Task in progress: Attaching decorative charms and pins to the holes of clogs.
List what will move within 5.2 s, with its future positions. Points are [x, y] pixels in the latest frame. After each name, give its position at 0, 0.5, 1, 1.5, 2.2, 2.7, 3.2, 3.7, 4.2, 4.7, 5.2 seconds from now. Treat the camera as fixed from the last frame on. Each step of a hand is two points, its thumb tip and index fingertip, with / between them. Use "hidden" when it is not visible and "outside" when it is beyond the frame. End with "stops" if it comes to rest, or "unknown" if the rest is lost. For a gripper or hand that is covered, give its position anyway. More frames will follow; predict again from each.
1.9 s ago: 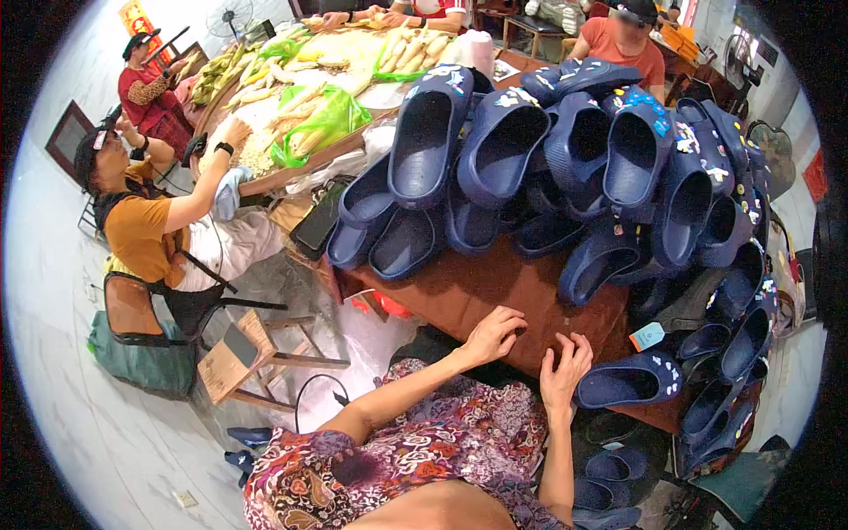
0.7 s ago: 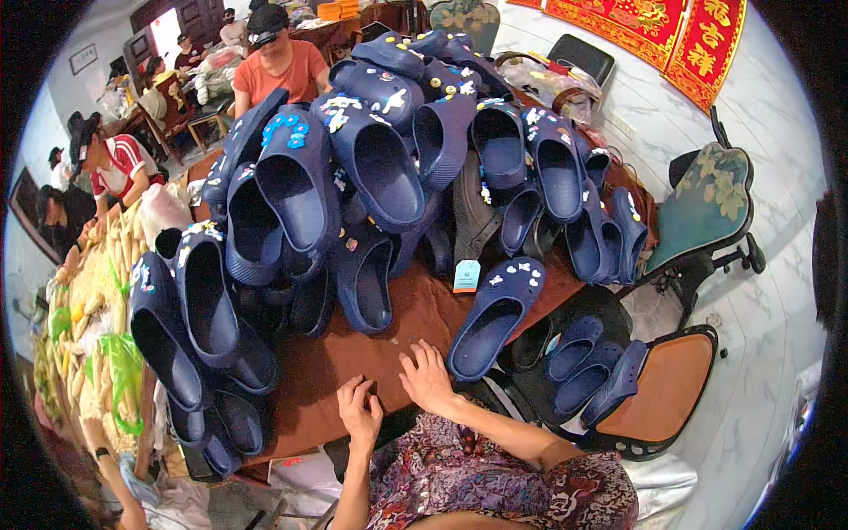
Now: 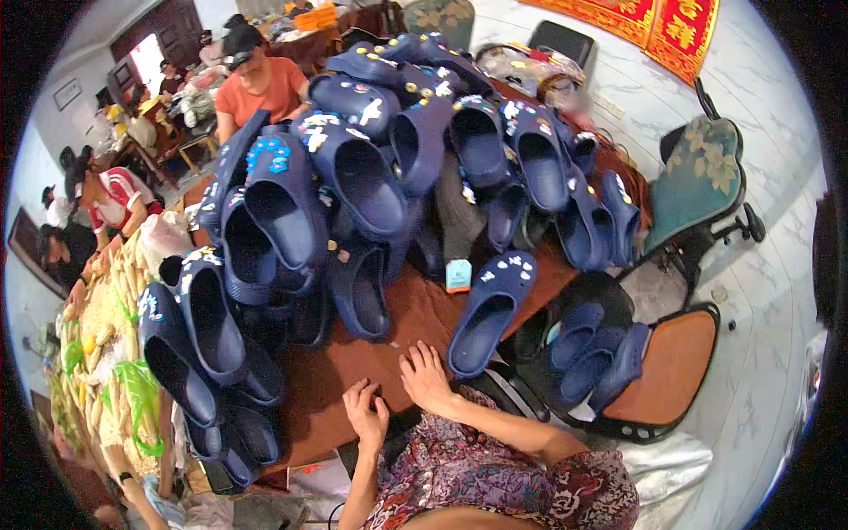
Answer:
navy clog with blue flower decorations: hidden hidden hidden [566, 133] [567, 129] [560, 122] [595, 111] [582, 181] [381, 415] [369, 413] [364, 411]
left hand: [374, 398]/[375, 386] [384, 387]/[383, 375] [443, 348]/[441, 333] [461, 353]/[455, 331] [463, 357]/[455, 334] [465, 360]/[455, 334] [469, 354]/[458, 327] [448, 343]/[438, 320] [396, 441]/[363, 411] [382, 405]/[341, 398] [372, 410]/[337, 390]
right hand: [404, 377]/[404, 357] [411, 379]/[409, 357] [516, 276]/[512, 275] [575, 177]/[579, 173] [567, 151]/[584, 137] [568, 154]/[578, 149] [586, 147]/[602, 145] [575, 272]/[596, 266] [495, 428]/[494, 421] [445, 447]/[442, 436] [387, 382]/[386, 371]

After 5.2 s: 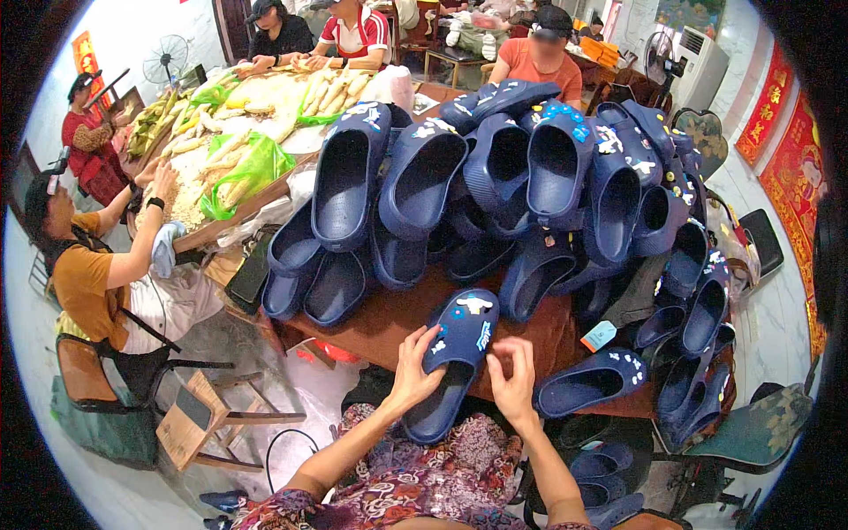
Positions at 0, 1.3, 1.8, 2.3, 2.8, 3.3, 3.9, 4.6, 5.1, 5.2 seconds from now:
navy clog with blue flower decorations: [450, 362] [455, 361] [456, 360] [461, 351] [457, 353] [430, 345] [417, 351] stops
light blue lettering charm: [484, 337] [486, 332] [483, 333] [493, 325] [521, 342] [505, 336] stops
small white figure charm: [437, 347] [437, 347] [437, 347] [437, 347] [437, 347] [437, 347] [437, 347] [449, 359] [475, 354] [490, 350]
left hand: [441, 368]/[436, 327] [443, 345]/[441, 325] [441, 349]/[435, 324] [463, 417]/[464, 388] [418, 363]/[443, 363] [399, 361]/[410, 359] [420, 373]/[433, 367] [428, 375]/[435, 365] [417, 366]/[424, 356] [415, 362]/[422, 351]
right hand: [489, 358]/[498, 349] [471, 342]/[490, 341] [471, 332]/[493, 335] [487, 327]/[493, 332] [524, 336]/[522, 343] [513, 340]/[516, 337] [438, 375]/[466, 365] [438, 362]/[457, 366] [472, 355]/[475, 353] [489, 351]/[492, 348]

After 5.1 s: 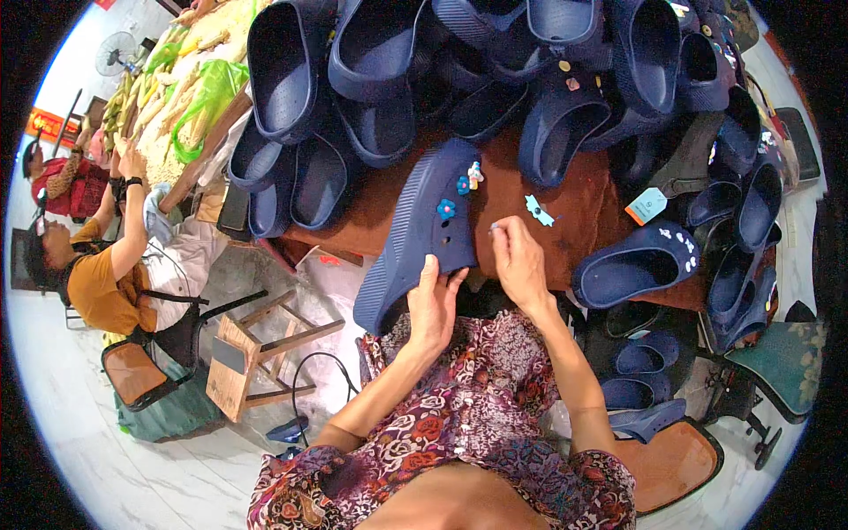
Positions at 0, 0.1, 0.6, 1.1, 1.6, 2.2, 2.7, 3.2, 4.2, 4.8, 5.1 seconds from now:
navy clog with blue flower decorations: [416, 236] [417, 235] [417, 235] [425, 246] [422, 251] [430, 254] [426, 237] [417, 240] [431, 251] stops
small white figure charm: [496, 232] [515, 224] [540, 220] [538, 219] [538, 219] [538, 219] hidden hidden hidden hidden hidden
blue flower charm: [447, 209] [447, 209] [447, 209] [447, 209] [485, 226] [488, 223] [530, 208] [526, 216] hidden [532, 216] [532, 216]
white long-eared puppy charm: [474, 174] [474, 174] [474, 174] [474, 174] [474, 174] [474, 174] [474, 174] [474, 174] [493, 214] [543, 214] [544, 216]
left hand: [427, 256]/[437, 241] [424, 252]/[433, 235] [427, 244]/[427, 223] [438, 261]/[434, 243] [437, 269]/[434, 247] [429, 266]/[444, 244] [403, 245]/[412, 221] [430, 257]/[426, 235] [464, 268]/[451, 255] [449, 259]/[438, 244] [459, 266]/[446, 250]
right hand: [495, 232]/[498, 229] [516, 225]/[519, 221] [536, 222]/[545, 213] [465, 242]/[491, 231] [455, 235]/[478, 233] [478, 228]/[484, 227] [525, 215]/[532, 209] [517, 220]/[528, 206] [484, 221]/[497, 215] [539, 215]/[552, 206] [498, 214]/[509, 192]

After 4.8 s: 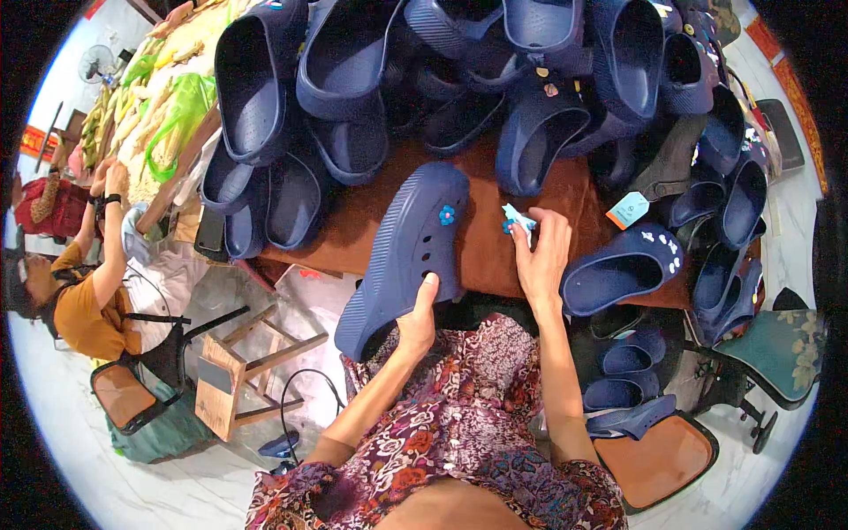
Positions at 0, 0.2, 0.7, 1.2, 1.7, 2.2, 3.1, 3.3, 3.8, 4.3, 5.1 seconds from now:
navy clog with blue flower decorations: [404, 258] [409, 260] [413, 263] [413, 264] [399, 257] [450, 241] [642, 350] [636, 357] [635, 366] [618, 355] [635, 370]
blue flower charm: [447, 215] [447, 215] [459, 218] [463, 221] [489, 231] [500, 231] stops
left hand: [428, 274]/[416, 259] [439, 280]/[425, 263] [446, 281]/[431, 263] [448, 280]/[431, 266] [413, 267]/[400, 248] [389, 278]/[404, 247] [531, 385]/[548, 377] [524, 368]/[537, 355] [504, 322]/[514, 307] [539, 313]/[552, 278] [552, 307]/[563, 289]
right hand: [519, 225]/[531, 214] [476, 226]/[487, 203] [454, 222]/[464, 208] [449, 225]/[464, 217] [487, 230]/[497, 226] [469, 300]/[502, 255] [682, 315]/[669, 293] [706, 331]/[686, 310] [687, 371]/[680, 369] [665, 364]/[661, 378] [621, 327]/[632, 318]

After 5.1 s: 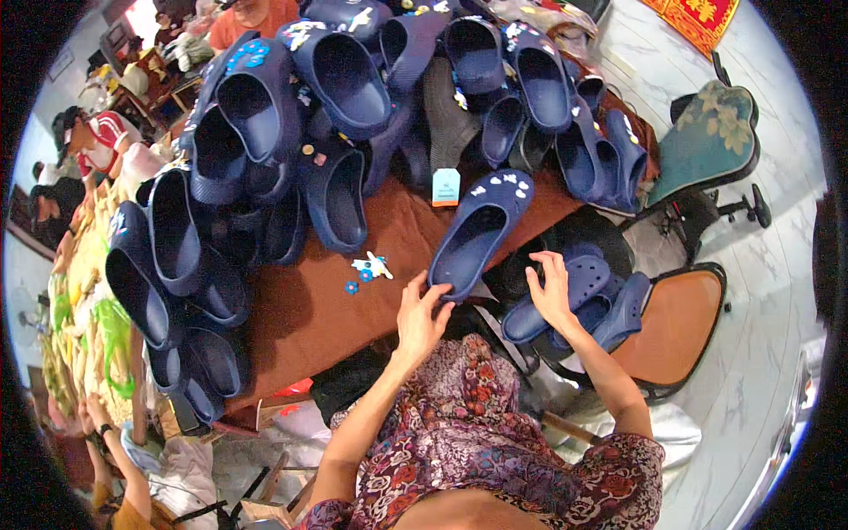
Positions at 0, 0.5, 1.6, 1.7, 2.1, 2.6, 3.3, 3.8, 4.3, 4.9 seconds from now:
navy clog with small white decorations: [480, 233] [457, 269] [344, 356] [335, 363] [338, 368] [339, 378] [343, 363] stops
left hand: [450, 306]/[446, 286] [420, 349]/[417, 335] [308, 386]/[305, 377] [300, 364]/[291, 352] [323, 330]/[307, 314] [315, 314]/[310, 303] [313, 295]/[312, 287] stops
right hand: [529, 271]/[533, 257] [507, 223]/[515, 212] [335, 317]/[337, 275] [322, 325]/[325, 283] [324, 318]/[327, 281] [325, 306]/[331, 290] [323, 290]/[326, 284] [312, 284]/[321, 279] [316, 279]/[333, 275] [334, 277]/[333, 271]

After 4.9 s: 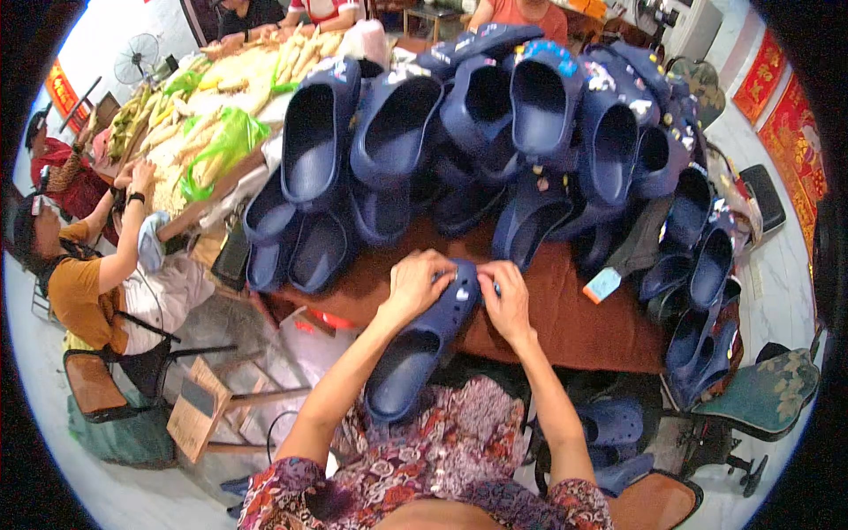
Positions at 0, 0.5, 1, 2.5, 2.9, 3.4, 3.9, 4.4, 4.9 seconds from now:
small white heart charm: [461, 295] [461, 295] [458, 283] [508, 319] [508, 319] [508, 319] hidden hidden hidden
small white charm: hidden hidden hidden [447, 282] [441, 271] [461, 280] [497, 285] hidden hidden
left hand: [452, 277]/[451, 269] [450, 276]/[453, 267] [449, 276]/[451, 267] [432, 285]/[428, 284] [427, 273]/[427, 270] [445, 285]/[449, 279] [449, 306]/[450, 288] [449, 343]/[452, 298] [447, 338]/[448, 304]
right hand: [480, 278]/[483, 274] [453, 298]/[461, 291] [456, 287]/[470, 291] [444, 320]/[446, 295] [446, 317]/[448, 293] [453, 290]/[461, 277] [487, 289]/[494, 281] [454, 280]/[460, 269] [445, 275]/[456, 266]

